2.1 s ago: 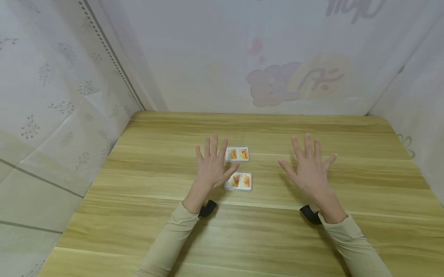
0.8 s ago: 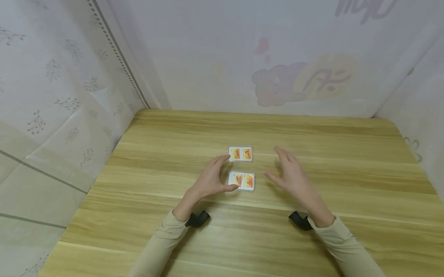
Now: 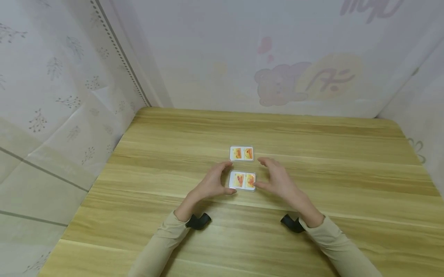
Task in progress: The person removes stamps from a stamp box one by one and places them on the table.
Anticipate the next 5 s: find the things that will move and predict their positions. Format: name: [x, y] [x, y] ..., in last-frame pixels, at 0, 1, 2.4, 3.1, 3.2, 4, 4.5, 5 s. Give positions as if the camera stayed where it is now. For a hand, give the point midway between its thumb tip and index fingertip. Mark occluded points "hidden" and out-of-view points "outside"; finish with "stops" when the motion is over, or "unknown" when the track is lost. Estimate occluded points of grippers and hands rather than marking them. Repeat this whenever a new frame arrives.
clear plastic box lid: [243, 180] [243, 180] [243, 179] [243, 179] [244, 179] [250, 178] [255, 178] [261, 179]
right hand: [252, 172] [241, 181] [240, 183] [243, 182] [244, 181] [252, 179] [257, 180] [262, 180]

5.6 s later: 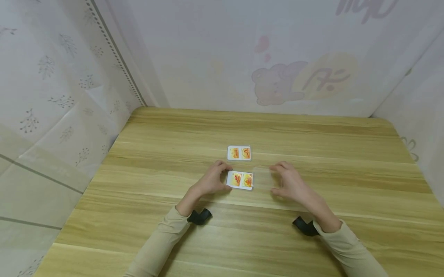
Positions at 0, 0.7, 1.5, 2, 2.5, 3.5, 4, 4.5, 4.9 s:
clear plastic box lid: [266, 178] [274, 180] [283, 180] [289, 182] [295, 184] [303, 187] stops
right hand: [266, 180] [274, 183] [284, 183] [290, 184] [295, 186] [303, 190] stops

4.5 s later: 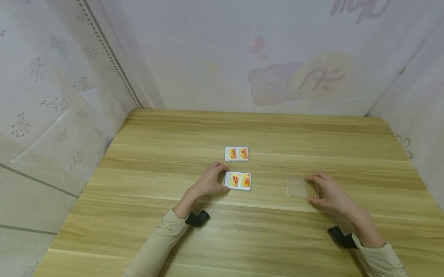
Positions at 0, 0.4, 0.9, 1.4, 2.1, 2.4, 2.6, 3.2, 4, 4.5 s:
right hand: [303, 191] [303, 191] [295, 182] [281, 177] [262, 175] [255, 174] [252, 175] [246, 177] [242, 179] [242, 179]

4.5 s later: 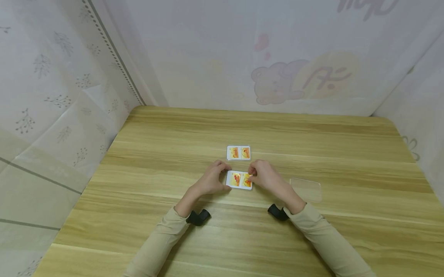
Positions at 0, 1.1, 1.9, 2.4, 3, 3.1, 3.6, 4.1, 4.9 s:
yellow and red stamp: [248, 181] [248, 181] [249, 178] [253, 176] [259, 176] [261, 176] [264, 176] [268, 177] [275, 178]
right hand: [244, 179] [245, 178] [248, 177] [252, 174] [258, 172] [259, 172] [263, 172] [267, 172] [273, 173]

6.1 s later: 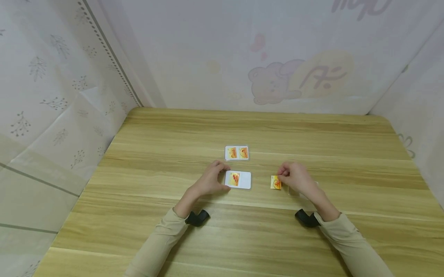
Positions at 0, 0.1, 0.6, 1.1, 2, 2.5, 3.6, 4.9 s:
right hand: [274, 177] [274, 177] [274, 177] [275, 178] [265, 175] [259, 175] [244, 174] [233, 177]

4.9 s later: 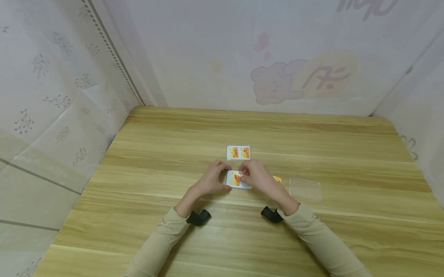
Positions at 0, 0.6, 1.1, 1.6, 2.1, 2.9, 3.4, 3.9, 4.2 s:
yellow and red stamp: [236, 179] [236, 179] [236, 179] [236, 179] [236, 178] [236, 178] [238, 177] [242, 177] [245, 178]

